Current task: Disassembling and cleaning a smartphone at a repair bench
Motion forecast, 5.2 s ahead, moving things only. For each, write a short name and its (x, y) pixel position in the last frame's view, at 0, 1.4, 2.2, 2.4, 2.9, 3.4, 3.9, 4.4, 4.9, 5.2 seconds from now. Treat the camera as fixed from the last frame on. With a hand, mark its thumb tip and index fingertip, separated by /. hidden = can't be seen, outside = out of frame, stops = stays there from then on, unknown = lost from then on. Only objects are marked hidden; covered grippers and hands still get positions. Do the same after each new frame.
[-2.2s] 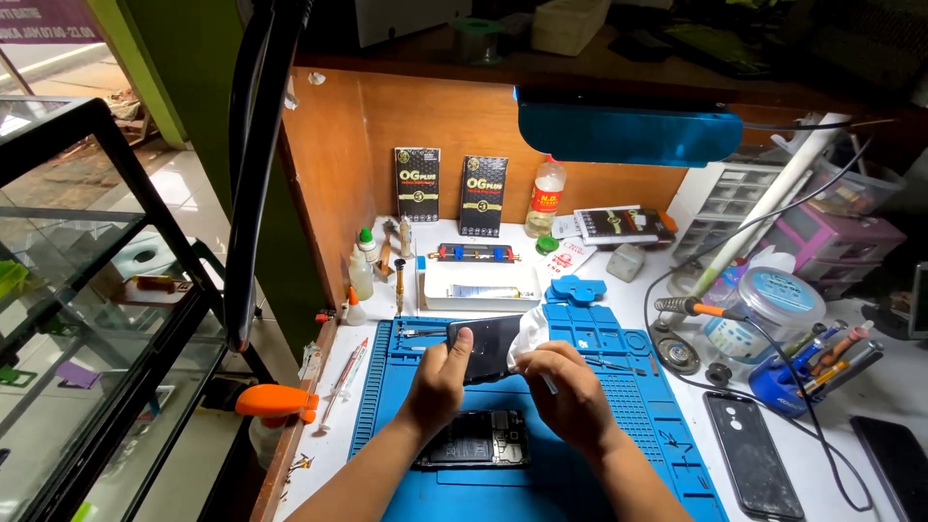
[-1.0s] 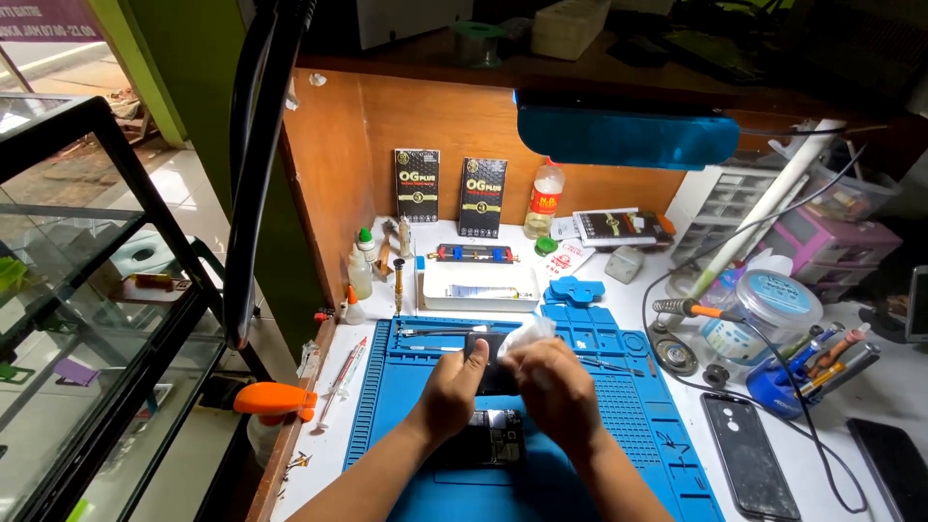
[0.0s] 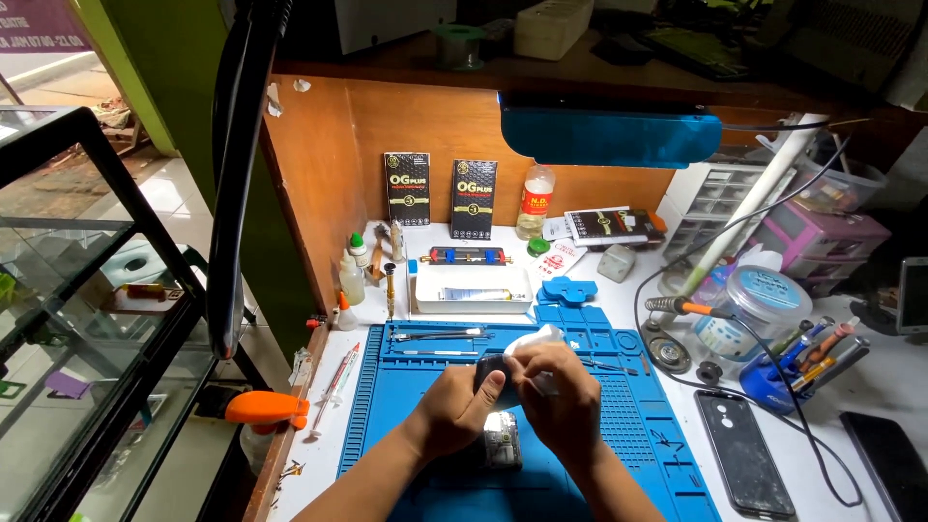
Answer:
black phone back cover: (496, 380) (498, 375) (494, 356) (494, 356) (469, 331) (460, 339) (454, 337) (451, 335) (454, 333) (437, 329)
white tissue: (535, 344) (537, 349) (580, 356) (560, 382) (519, 414) (500, 392) (439, 384) (508, 411) (556, 429) (579, 438)
left hand: (504, 378)/(497, 405) (496, 370)/(490, 402) (445, 339)/(454, 346) (451, 351)/(455, 332) (474, 353)/(496, 338) (451, 331)/(491, 334) (428, 333)/(487, 344) (431, 345)/(483, 344) (434, 346)/(485, 344) (425, 334)/(466, 330)
right hand: (510, 370)/(523, 379) (511, 365)/(527, 373) (595, 338)/(596, 318) (559, 343)/(544, 331) (504, 380)/(495, 373) (533, 374)/(509, 353) (487, 396)/(479, 391) (481, 395)/(478, 400) (488, 393)/(483, 396) (569, 396)/(560, 375)

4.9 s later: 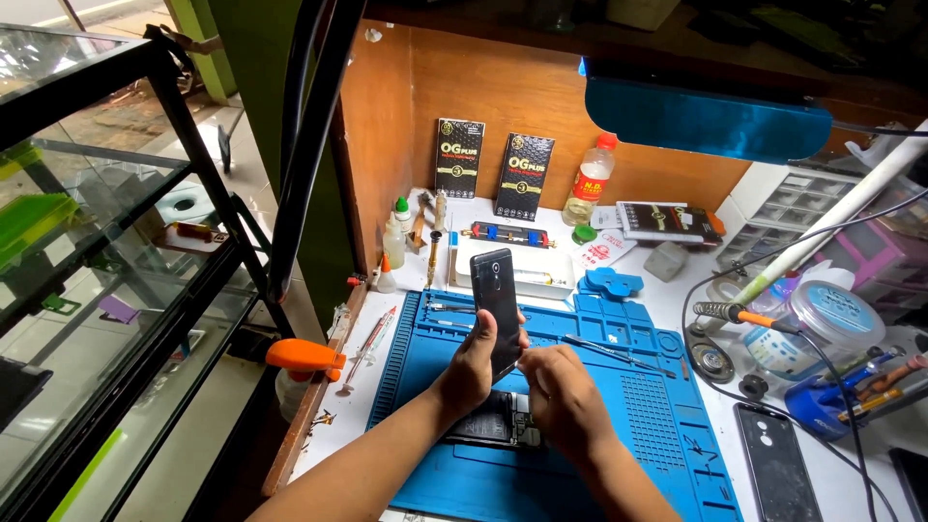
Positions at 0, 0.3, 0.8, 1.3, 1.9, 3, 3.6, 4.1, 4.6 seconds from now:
white tissue: (616, 421) (635, 435) (670, 434) stops
thin metal pry tool: (615, 355) (615, 355) (606, 361) (635, 319) (599, 339) (586, 342) stops
left hand: (476, 320)/(525, 325) (468, 307)/(506, 309) (466, 295)/(516, 313) (482, 316)/(525, 310) (470, 312)/(523, 316) (470, 320)/(519, 312) stops
right hand: (523, 374)/(518, 377) (603, 390)/(595, 368) (619, 366)/(612, 370) (608, 351)/(616, 338) (562, 363)/(593, 350) (557, 358)/(585, 341) stops

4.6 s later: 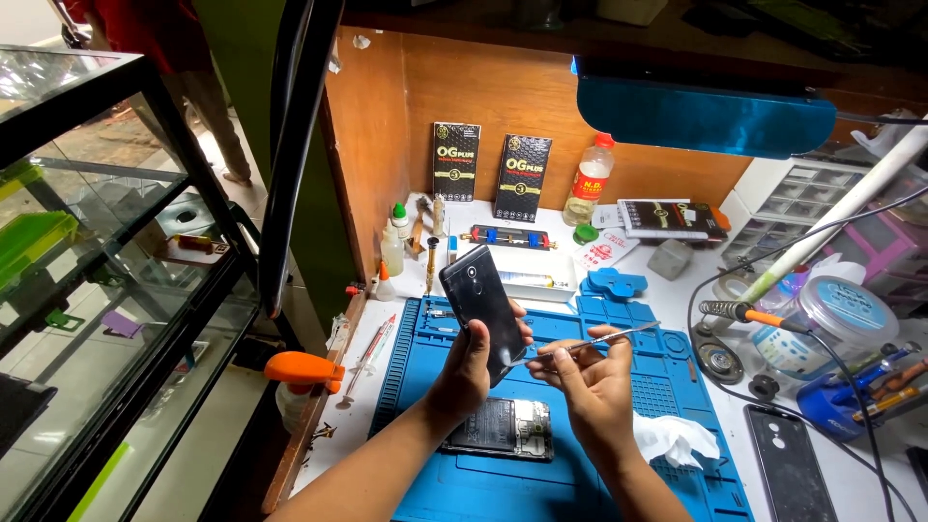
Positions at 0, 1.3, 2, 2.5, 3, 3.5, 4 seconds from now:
thin metal pry tool: (583, 345) (594, 341) (589, 340) (591, 341) (581, 345) (579, 344) (653, 300)
right hand: (558, 358)/(582, 338) (569, 350)/(594, 333) (559, 355)/(581, 337) (560, 353)/(583, 337) (550, 362)/(573, 343) (550, 361)/(572, 343) (665, 336)/(655, 321)

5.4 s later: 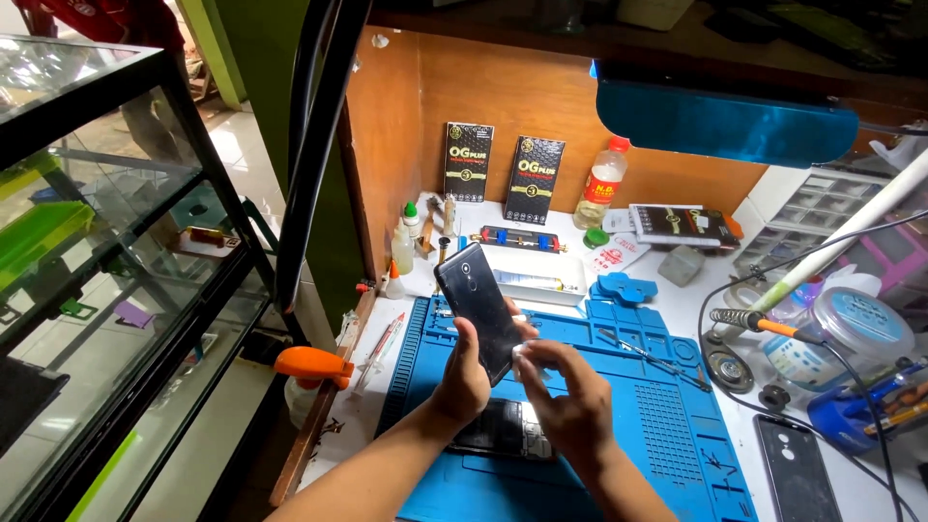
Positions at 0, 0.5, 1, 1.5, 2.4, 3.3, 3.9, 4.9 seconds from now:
black phone back cover: (480, 312) (483, 310) (487, 310) (494, 312) (509, 322) (530, 327) stops
white tissue: (519, 355) (510, 362) (524, 404) (509, 368) (530, 410) (525, 371) stops
left hand: (455, 325)/(516, 318) (456, 326)/(517, 317) (459, 328)/(520, 318) (469, 327)/(531, 322) (476, 331)/(544, 336) (500, 323)/(556, 372) (506, 323)/(553, 374) (491, 312)/(560, 347)
right hand: (513, 372)/(521, 358) (510, 371)/(520, 365) (501, 388)/(509, 380) (506, 377)/(518, 381) (502, 387)/(514, 399) (516, 372)/(529, 382) (514, 371)/(524, 381) (505, 388)/(521, 396)

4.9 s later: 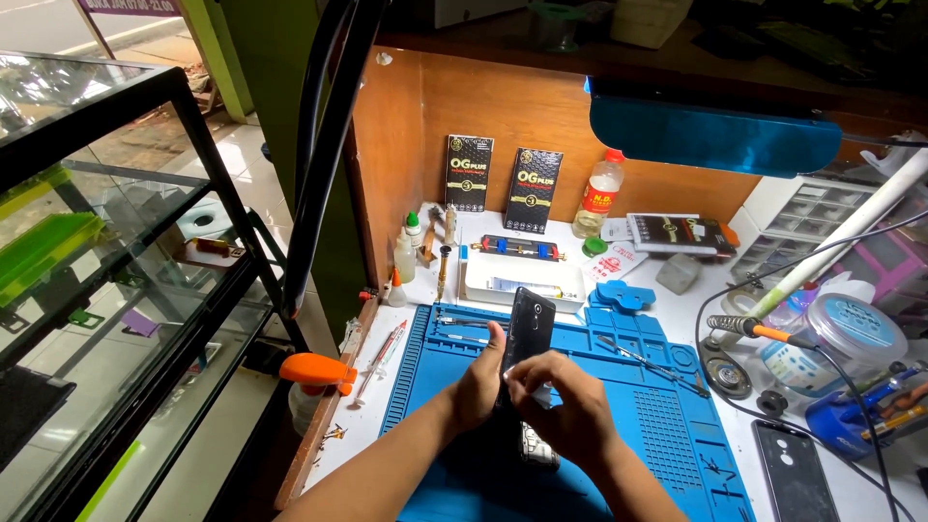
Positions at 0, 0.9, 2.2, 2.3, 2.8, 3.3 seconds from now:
black phone back cover: (528, 336) (518, 335) (506, 327) (510, 328) (518, 339) (542, 372)
white tissue: (525, 381) (529, 415) (579, 358) (562, 368) (547, 357) (590, 325)
left hand: (494, 320)/(562, 354) (486, 314)/(539, 364) (526, 344)/(545, 333) (528, 350)/(542, 332) (531, 364)/(540, 350) (545, 402)/(551, 391)
right hand: (508, 394)/(524, 402) (502, 406)/(518, 417) (595, 351)/(600, 343) (578, 362)/(577, 352) (543, 370)/(551, 359) (583, 341)/(592, 335)

